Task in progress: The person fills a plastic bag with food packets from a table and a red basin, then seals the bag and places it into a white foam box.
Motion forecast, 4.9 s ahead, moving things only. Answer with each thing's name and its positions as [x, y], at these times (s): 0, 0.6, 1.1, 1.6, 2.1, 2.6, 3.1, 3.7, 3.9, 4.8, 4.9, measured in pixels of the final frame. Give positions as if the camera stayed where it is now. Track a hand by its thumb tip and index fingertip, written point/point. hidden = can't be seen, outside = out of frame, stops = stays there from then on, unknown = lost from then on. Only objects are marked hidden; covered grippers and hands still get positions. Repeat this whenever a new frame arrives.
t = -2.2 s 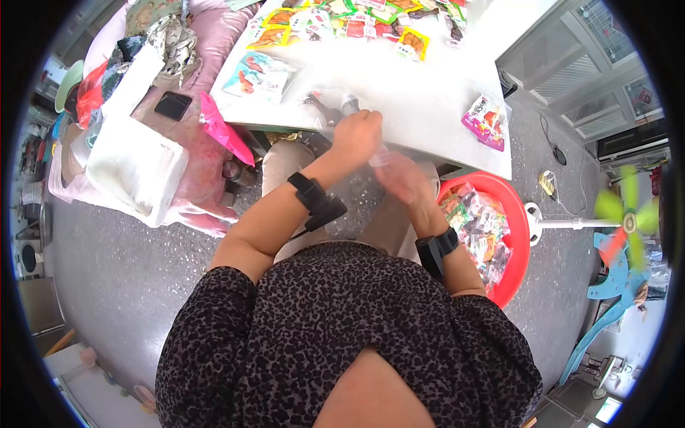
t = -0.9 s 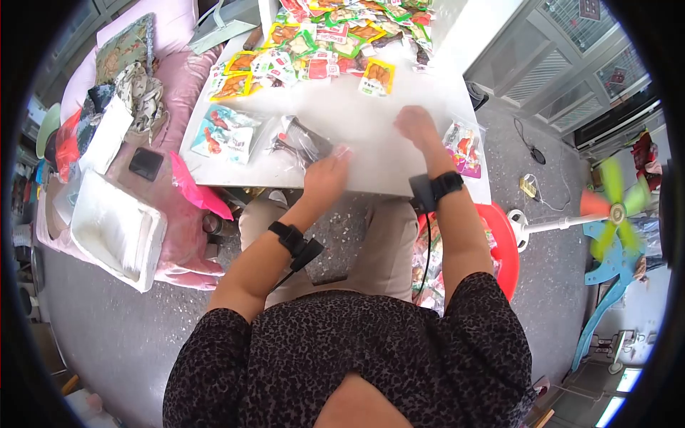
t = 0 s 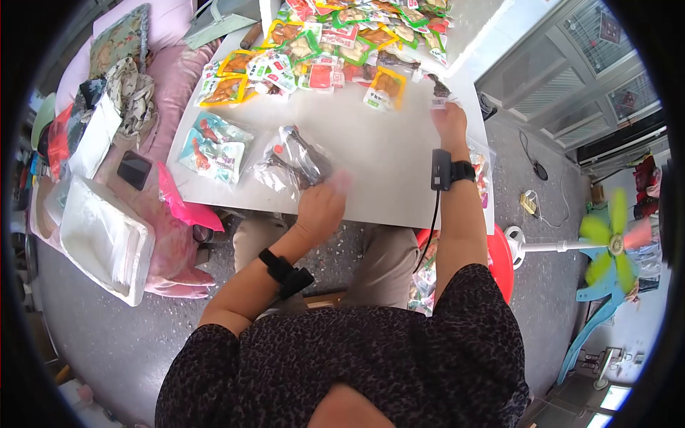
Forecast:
clear zip bag of dark drumstick packets: [294, 166] [295, 182] [295, 182] [306, 180] [309, 181] [302, 188] [291, 198] [280, 190] [281, 190] [296, 202] [298, 225]
dark drumstick packet: [306, 156] [305, 171] [305, 171] [315, 169] [315, 170] hidden hidden hidden hidden hidden hidden
dark drumstick packet: [439, 90] [356, 258] [386, 275] [399, 236] [389, 231] [360, 220] [310, 203] [285, 203] [281, 205] hidden hidden
left hand: [339, 202]/[342, 196] [305, 192]/[343, 195] [355, 234]/[358, 221] [339, 216]/[335, 206] [337, 204]/[332, 201] [341, 213]/[340, 206] [333, 216]/[332, 212] [333, 224]/[328, 221] [334, 231]/[326, 207] [308, 220]/[318, 198] [303, 219]/[309, 193]
right hand: [449, 100]/[442, 97] [401, 251]/[391, 251] [417, 258]/[410, 246] [419, 231]/[420, 224] [407, 227]/[408, 220] [369, 212]/[369, 200] [340, 202]/[334, 198] [321, 201]/[312, 199] [336, 201]/[331, 198] [377, 208]/[380, 194] [381, 208]/[389, 185]

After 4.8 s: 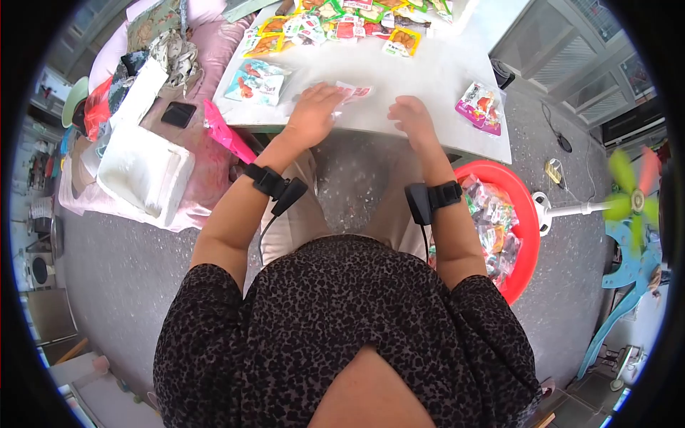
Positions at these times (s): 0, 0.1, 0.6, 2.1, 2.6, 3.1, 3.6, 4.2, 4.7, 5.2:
clear zip bag of dark drumstick packets: [326, 98] [327, 105] [361, 131] [511, 215] [478, 193] hidden hidden hidden hidden hidden
clear zip bag: hidden hidden hidden hidden hidden hidden hidden [128, 164] [261, 110] [324, 105]
left hand: [336, 113]/[344, 93] [331, 91]/[336, 77] [327, 96]/[338, 98] [312, 151]/[313, 147] [311, 149]/[311, 146] [259, 138]/[259, 134] [148, 169]/[136, 171] [140, 150]/[143, 152] [242, 113]/[256, 99] [319, 147]/[315, 143]
right hand: [394, 106]/[396, 100] [395, 99]/[401, 86] [399, 99]/[400, 99] [528, 216]/[529, 216] [466, 197]/[467, 195] [427, 155]/[430, 147] [401, 156]/[401, 148] [400, 159]/[399, 151] [345, 136]/[344, 132] [342, 116]/[339, 120]

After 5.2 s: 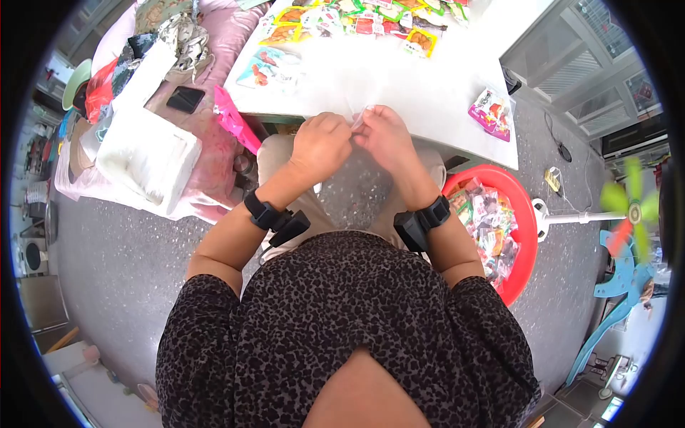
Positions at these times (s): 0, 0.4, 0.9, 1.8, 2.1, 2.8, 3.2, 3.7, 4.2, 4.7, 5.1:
clear zip bag: [351, 98] [348, 100] [349, 91] [350, 105] [340, 89] [345, 70] [349, 65] [314, 47] [322, 49] [330, 67] [336, 65]
yellow snack packet: [420, 43] [420, 43] [420, 43] [420, 43] [420, 43] [420, 43] [418, 41] [418, 47] [418, 50] [411, 56] [399, 61]
left hand: [343, 140]/[340, 136] [357, 134]/[350, 121] [363, 130]/[356, 124] [342, 111]/[344, 114] [353, 125]/[345, 118] [354, 95]/[355, 88] [364, 98]/[361, 96] [333, 64]/[332, 59] [332, 77]/[334, 72] [343, 100]/[341, 96] [343, 98]/[341, 95]
right hand: [368, 111]/[364, 115] [359, 118]/[356, 122] [369, 114]/[365, 119] [373, 106]/[368, 111] [362, 108]/[359, 112] [372, 84]/[373, 87] [410, 51]/[425, 44] [418, 66]/[420, 64] [435, 50]/[443, 47] [413, 53]/[414, 46] [418, 63]/[420, 55]

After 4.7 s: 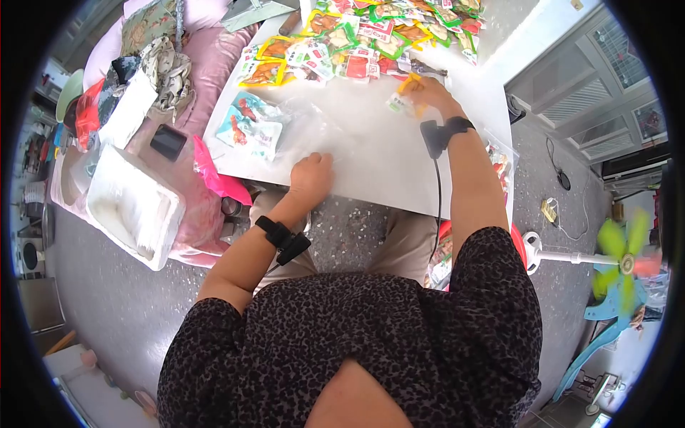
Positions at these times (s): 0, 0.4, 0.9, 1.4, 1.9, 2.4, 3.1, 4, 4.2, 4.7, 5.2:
clear zip bag: [314, 128] [320, 127] [315, 126] [320, 130] [317, 128] [316, 130] [326, 139] [324, 165] [327, 150] [328, 144] [311, 151]
yellow snack packet: [409, 96] [395, 108] [383, 112] [407, 162] [394, 158] [382, 168] [373, 180] [333, 175] [332, 148] [324, 145] [310, 152]
left hand: [326, 170]/[325, 164] [326, 168]/[325, 162] [326, 169]/[324, 164] [326, 167]/[324, 163] [326, 166]/[323, 162] [330, 169]/[328, 163] [345, 169]/[340, 168] [363, 189]/[358, 184] [358, 178]/[359, 173] [358, 185]/[355, 182] [359, 183]/[362, 174]
right hand: [412, 97]/[414, 87] [416, 115]/[419, 103] [409, 116]/[410, 105] [422, 139]/[419, 133] [389, 176]/[394, 154] [395, 180]/[407, 164] [392, 170]/[392, 159] [367, 169]/[360, 164] [368, 159]/[362, 152] [369, 130]/[373, 132] [257, 78]/[263, 61]

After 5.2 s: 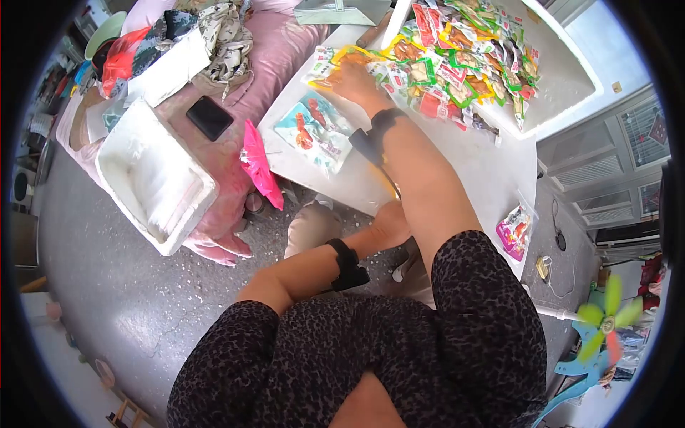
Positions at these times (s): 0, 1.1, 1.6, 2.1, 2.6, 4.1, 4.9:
clear zip bag: [378, 177] [395, 176] [397, 177] [408, 192] [413, 205] [390, 185] [398, 197]
yellow snack packet: [384, 180] [398, 174] [399, 177] [410, 193] hidden [403, 172] [413, 191]
yellow snack packet: [330, 78] [430, 190] [431, 192] [468, 231] [412, 200] [383, 193] [391, 201]
yellow snack packet: [352, 56] [352, 56] [352, 56] [352, 56] [352, 56] [350, 64] [468, 240]
left hand: [418, 220]/[422, 212] [408, 223]/[407, 219] [416, 217]/[413, 215] [429, 218]/[425, 216] [443, 234]/[436, 229] [418, 231]/[414, 228] [433, 231]/[428, 230]
right hand: [334, 83]/[344, 68] [453, 185]/[455, 176] [444, 212]/[444, 204] [490, 244]/[484, 234] [441, 219]/[433, 210] [356, 65]/[364, 53] [487, 247]/[489, 240]

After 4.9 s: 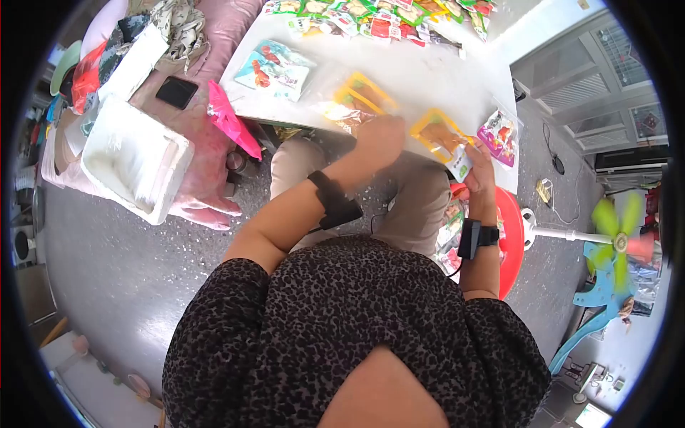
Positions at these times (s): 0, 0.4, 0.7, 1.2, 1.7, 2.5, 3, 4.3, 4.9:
clear zip bag: [356, 104] [364, 110] [362, 110] [356, 111] [369, 114] [415, 148] [477, 234] [503, 304] hidden
yellow snack packet: [445, 141] [395, 140] [369, 115] hidden hidden hidden hidden hidden hidden
left hand: [401, 131]/[396, 131] [401, 143]/[399, 138] [396, 145]/[393, 139] [393, 164]/[398, 148] [376, 135]/[383, 125] [409, 96]/[420, 100] [477, 198]/[476, 198] [347, 178]/[345, 176] [348, 178]/[346, 176]
right hand: [467, 146]/[467, 138] [411, 135]/[408, 127] [397, 141]/[392, 135] [395, 140]/[392, 134] [422, 135]/[435, 115] [464, 131]/[462, 123] [501, 226]/[499, 218] [502, 319]/[502, 319] [478, 241]/[479, 238]

